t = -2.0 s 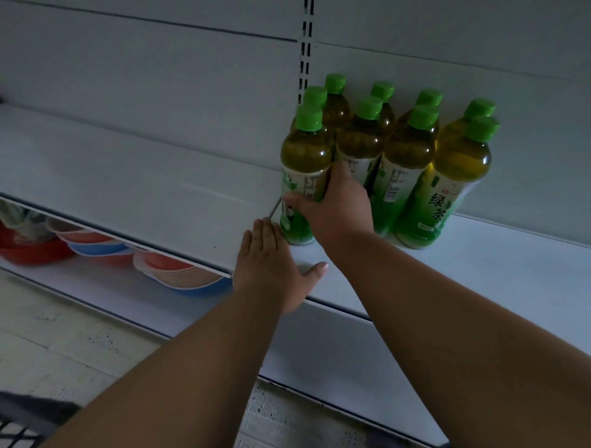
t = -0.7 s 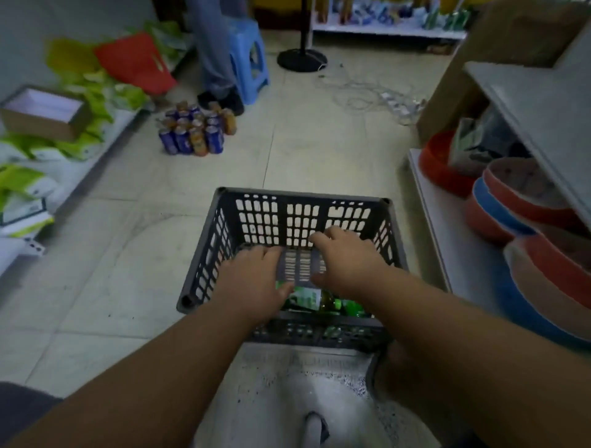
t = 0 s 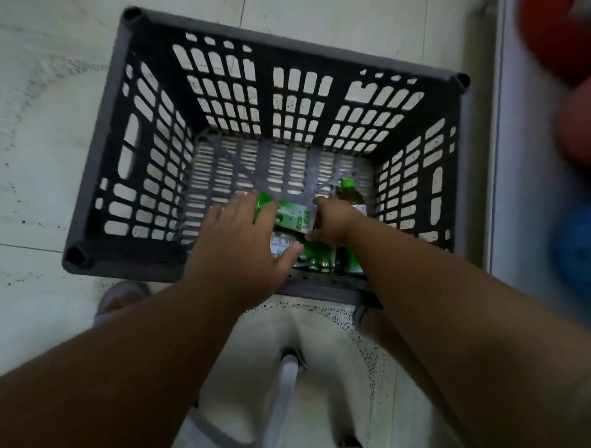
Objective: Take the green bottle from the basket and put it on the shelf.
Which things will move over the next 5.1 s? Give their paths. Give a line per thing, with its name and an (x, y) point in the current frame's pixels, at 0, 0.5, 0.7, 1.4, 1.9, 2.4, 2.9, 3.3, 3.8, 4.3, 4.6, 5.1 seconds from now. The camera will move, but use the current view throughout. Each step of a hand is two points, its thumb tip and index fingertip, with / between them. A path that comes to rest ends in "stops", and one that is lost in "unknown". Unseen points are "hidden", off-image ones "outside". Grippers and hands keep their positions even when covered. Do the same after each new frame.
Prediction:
green tea bottle: (295, 217) (291, 200) (291, 187) (286, 172) (444, 249) hidden hidden hidden hidden hidden hidden hidden
left hand: (298, 241)/(271, 196) (300, 239)/(271, 188) (299, 239)/(267, 181) (300, 239)/(260, 175) (356, 288)/(284, 137) unknown
right hand: (306, 238)/(316, 199) (293, 219)/(306, 192) (294, 208)/(307, 170) (268, 183)/(288, 154) (342, 215)/(420, 102) unknown

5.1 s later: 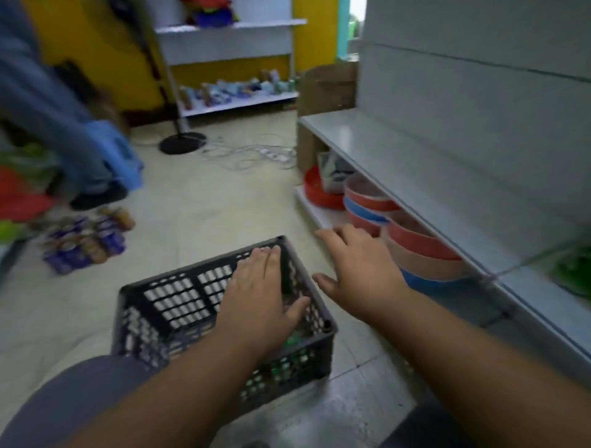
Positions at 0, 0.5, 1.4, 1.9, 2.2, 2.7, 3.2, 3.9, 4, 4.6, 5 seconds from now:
green tea bottle: (271, 336) (271, 336) (280, 335) (271, 314) (264, 282) (295, 229) (542, 228) outside outside outside outside
left hand: (311, 293)/(275, 242) (250, 324)/(217, 297) (258, 322)/(228, 310) (257, 322)/(228, 310) (258, 317)/(232, 298) (316, 281)/(282, 241) (532, 298)/(477, 217) outside outside outside outside
right hand: (313, 271)/(315, 232) (246, 317)/(243, 286) (268, 336)/(277, 313) (259, 319)/(267, 297) (245, 268)/(263, 254) (281, 222)/(297, 197) (521, 207)/(573, 170) outside outside outside outside

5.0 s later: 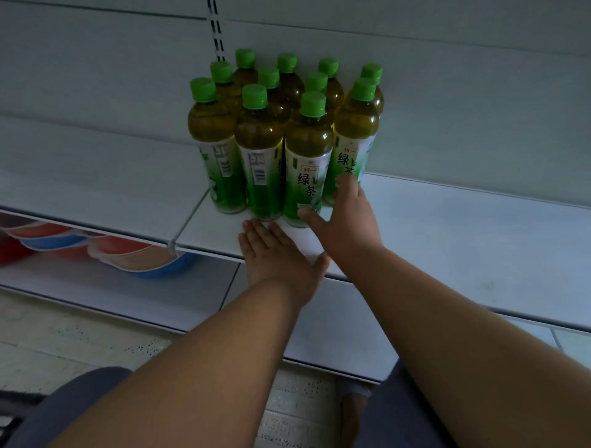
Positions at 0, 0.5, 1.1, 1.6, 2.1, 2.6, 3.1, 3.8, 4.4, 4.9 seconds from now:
green tea bottle: outside outside outside outside outside outside outside outside (261, 208) (355, 188)
left hand: (322, 248)/(266, 218) (78, 391)/(20, 358) outside outside outside outside outside outside (258, 289)/(212, 216) (343, 248)/(286, 204)
right hand: (300, 214)/(332, 189) (59, 397)/(57, 313) outside outside outside outside outside outside (189, 227)/(242, 148) (332, 177)/(370, 154)

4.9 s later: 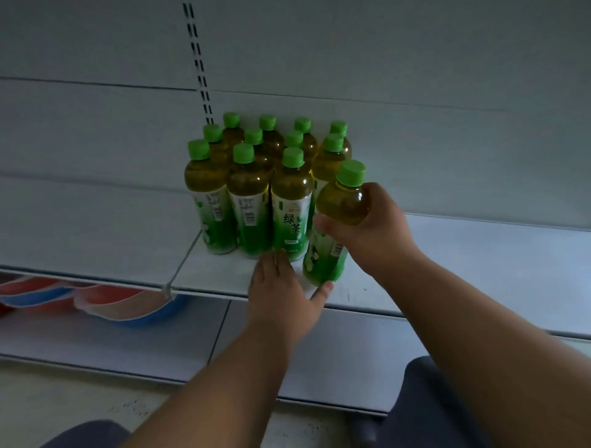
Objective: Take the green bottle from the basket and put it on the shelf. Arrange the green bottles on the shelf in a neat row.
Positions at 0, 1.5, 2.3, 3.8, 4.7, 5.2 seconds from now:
green tea bottle: (334, 224) (325, 214) stops
left hand: (330, 277)/(275, 241) (305, 304)/(265, 265) (224, 240)/(193, 207) (224, 236)/(205, 222) (233, 250)/(200, 226) (221, 214)/(181, 170)
right hand: (314, 217)/(344, 196) (295, 281)/(310, 239) (206, 197)/(209, 161) (192, 154)/(187, 139) (216, 148)/(213, 139) (215, 119)/(215, 109)

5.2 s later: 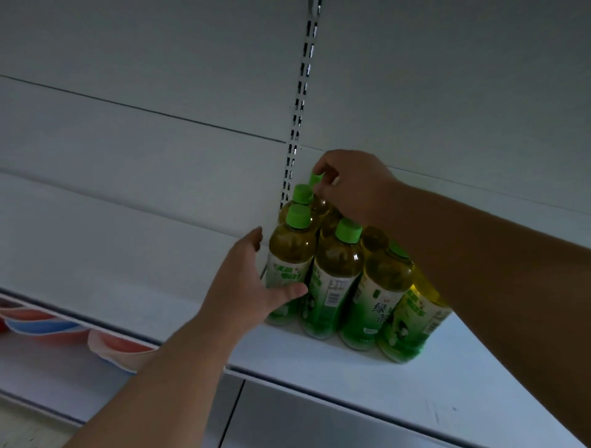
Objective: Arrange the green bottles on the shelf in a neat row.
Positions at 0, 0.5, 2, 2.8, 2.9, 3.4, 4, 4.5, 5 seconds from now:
left hand: (307, 293)/(261, 226) (314, 236)/(315, 197) (331, 253)/(320, 180) (322, 200)/(319, 173) (335, 197)/(330, 171) (384, 211)/(357, 179) (438, 254)/(413, 193) stops
right hand: (315, 183)/(314, 171) (301, 197)/(296, 184) (354, 190)/(347, 173) (344, 215)/(343, 198) (353, 209)/(350, 190) (420, 205)/(405, 199) (428, 237)/(433, 226) (442, 231)/(446, 219) (432, 233)/(436, 223)

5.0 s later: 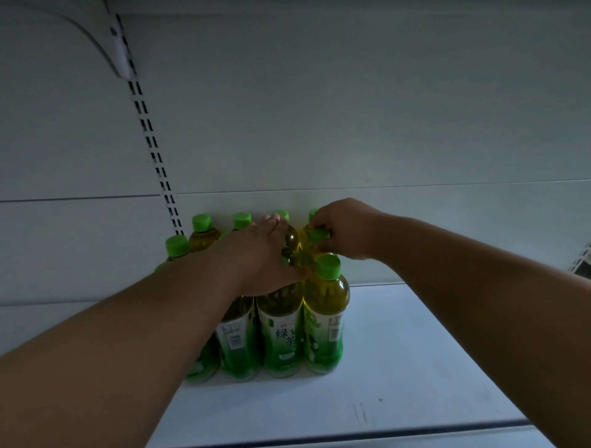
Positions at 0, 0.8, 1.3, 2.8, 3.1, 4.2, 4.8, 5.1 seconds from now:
green tea bottle: (317, 250) (310, 258) (310, 258) (318, 257) (317, 257) (313, 264) stops
left hand: (311, 267)/(288, 212) (310, 279)/(286, 210) (306, 286)/(285, 210) (305, 283)/(288, 209) (305, 284)/(289, 210) (307, 283)/(288, 208) (297, 287)/(275, 219) (297, 285)/(271, 221)
right hand: (313, 244)/(317, 233) (311, 258)/(321, 253) (318, 286)/(331, 269) (311, 251)/(330, 242) (309, 249)/(324, 233) (321, 291)/(333, 265) (269, 237)/(268, 224) (269, 255)/(270, 238)

